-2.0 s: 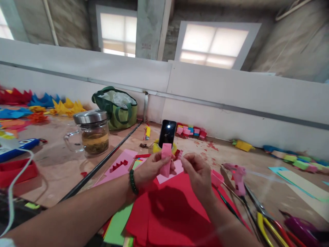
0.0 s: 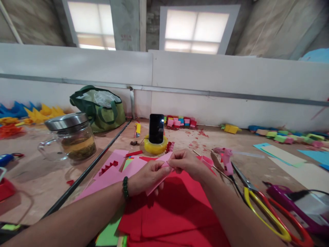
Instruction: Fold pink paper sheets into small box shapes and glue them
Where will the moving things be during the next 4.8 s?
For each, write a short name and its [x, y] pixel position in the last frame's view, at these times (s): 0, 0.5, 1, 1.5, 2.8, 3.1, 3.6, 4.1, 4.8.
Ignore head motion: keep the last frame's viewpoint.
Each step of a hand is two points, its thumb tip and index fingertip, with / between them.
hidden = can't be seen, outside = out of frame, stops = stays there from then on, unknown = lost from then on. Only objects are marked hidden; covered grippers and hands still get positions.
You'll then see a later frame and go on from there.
left hand: [173, 166]/[167, 177] [174, 171]/[167, 176] [175, 178]/[169, 182] [174, 173]/[170, 177] [170, 161]/[167, 167] [168, 159]/[167, 166] [172, 166]/[170, 174] [171, 166]/[170, 169] [162, 176]/[162, 171]
right hand: [170, 164]/[172, 168] [170, 165]/[172, 169] [169, 167]/[166, 170] [165, 165]/[166, 164] [166, 159]/[169, 166] [166, 158]/[169, 165] [162, 155]/[166, 162] [166, 154]/[171, 160] [169, 168]/[171, 167]

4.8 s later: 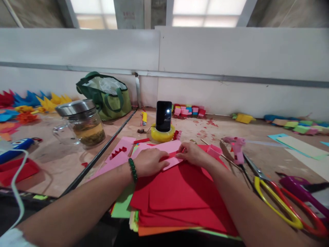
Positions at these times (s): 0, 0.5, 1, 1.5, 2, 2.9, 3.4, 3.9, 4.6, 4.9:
small folded pink paper: [172, 162] [173, 162] [171, 163] [171, 163] [173, 162] [171, 162] [169, 162] [168, 162] [169, 162] [163, 164]
left hand: [170, 162]/[170, 158] [164, 168]/[168, 171] [158, 169]/[163, 174] [162, 170]/[166, 173] unknown
right hand: [177, 155]/[179, 154] [176, 156]/[179, 156] [176, 156]/[180, 156] [176, 156]/[180, 157] [176, 155]/[178, 154] [172, 155]/[176, 156] [177, 156]/[184, 158] [169, 144]/[176, 144] [178, 149]/[185, 152] [164, 167]/[169, 167]

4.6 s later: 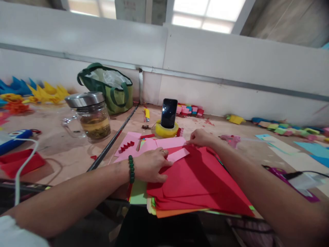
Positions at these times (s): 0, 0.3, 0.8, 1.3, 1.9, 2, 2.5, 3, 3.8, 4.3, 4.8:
small folded pink paper: [177, 155] [172, 157] [178, 155] [176, 156] [174, 159] [175, 157] [175, 157] [176, 157] [175, 158] [180, 154] [181, 148]
left hand: [167, 177]/[169, 169] [167, 177]/[169, 168] [167, 178]/[174, 167] [167, 180]/[175, 168] [167, 180]/[172, 169] [167, 180]/[173, 169] [167, 180]/[175, 168] [166, 177]/[171, 168] [167, 176]/[168, 172] [177, 160]/[172, 156] [183, 156]/[184, 142]
right hand: [183, 145]/[190, 147] [172, 161]/[176, 160] [189, 152]/[195, 154] [178, 153]/[181, 153] [169, 156]/[175, 156] [174, 155]/[180, 155] [179, 158]/[185, 159] [179, 155]/[184, 156] [173, 153]/[180, 155] [184, 146]/[189, 153] [186, 140]/[188, 137]

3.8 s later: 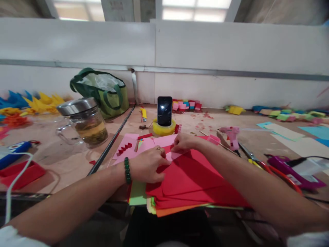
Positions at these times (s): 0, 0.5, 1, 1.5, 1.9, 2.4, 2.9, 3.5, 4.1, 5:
small folded pink paper: [173, 156] [178, 151] [178, 145] [177, 146] [176, 143] [173, 139] [175, 138] [178, 141] [179, 137] [181, 135]
left hand: [165, 175]/[166, 171] [176, 158]/[170, 155] [180, 153]/[180, 139] [178, 142]/[185, 136] [181, 144]/[179, 145] [178, 145]/[180, 142] [178, 139]/[179, 138] [179, 144]/[174, 145] unknown
right hand: [172, 152]/[178, 152] [181, 143]/[187, 149] [182, 137]/[184, 134] [183, 137]/[183, 131] [184, 138]/[187, 134] [177, 148]/[179, 142] [187, 137]/[183, 127] [182, 138]/[181, 133] [193, 142]/[181, 140] [188, 142]/[184, 137]

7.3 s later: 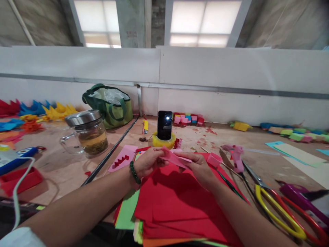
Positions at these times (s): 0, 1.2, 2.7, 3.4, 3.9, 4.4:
small folded pink paper: [174, 158] [178, 162] [178, 173] [178, 177] stops
left hand: [170, 154]/[169, 153] [176, 158]/[175, 156] [178, 161]/[179, 146] [177, 163]/[180, 164] [179, 163]/[179, 165] [177, 163]/[177, 166]
right hand: [180, 160]/[173, 153] [173, 168]/[173, 165] [180, 161]/[184, 160] [180, 162]/[182, 163] [179, 162]/[183, 167] [178, 162]/[182, 166]

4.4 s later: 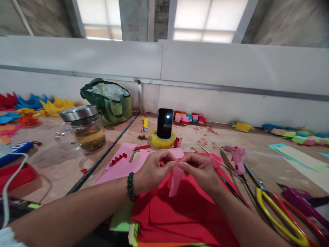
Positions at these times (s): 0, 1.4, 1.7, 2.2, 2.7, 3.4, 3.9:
small folded pink paper: [176, 179] [176, 172] [174, 160] [177, 162] [171, 159] [174, 166] [171, 165]
left hand: [177, 164]/[177, 167] [177, 178]/[175, 182] [175, 164]/[175, 154] [172, 159]/[171, 157] [177, 162]/[175, 156] [174, 155]/[171, 157] [171, 149]/[172, 154]
right hand: [178, 163]/[181, 167] [179, 160]/[181, 163] [184, 156]/[185, 156] [183, 158]/[182, 159] [179, 159]/[180, 164] [178, 165]/[179, 169] [178, 165]/[180, 169]

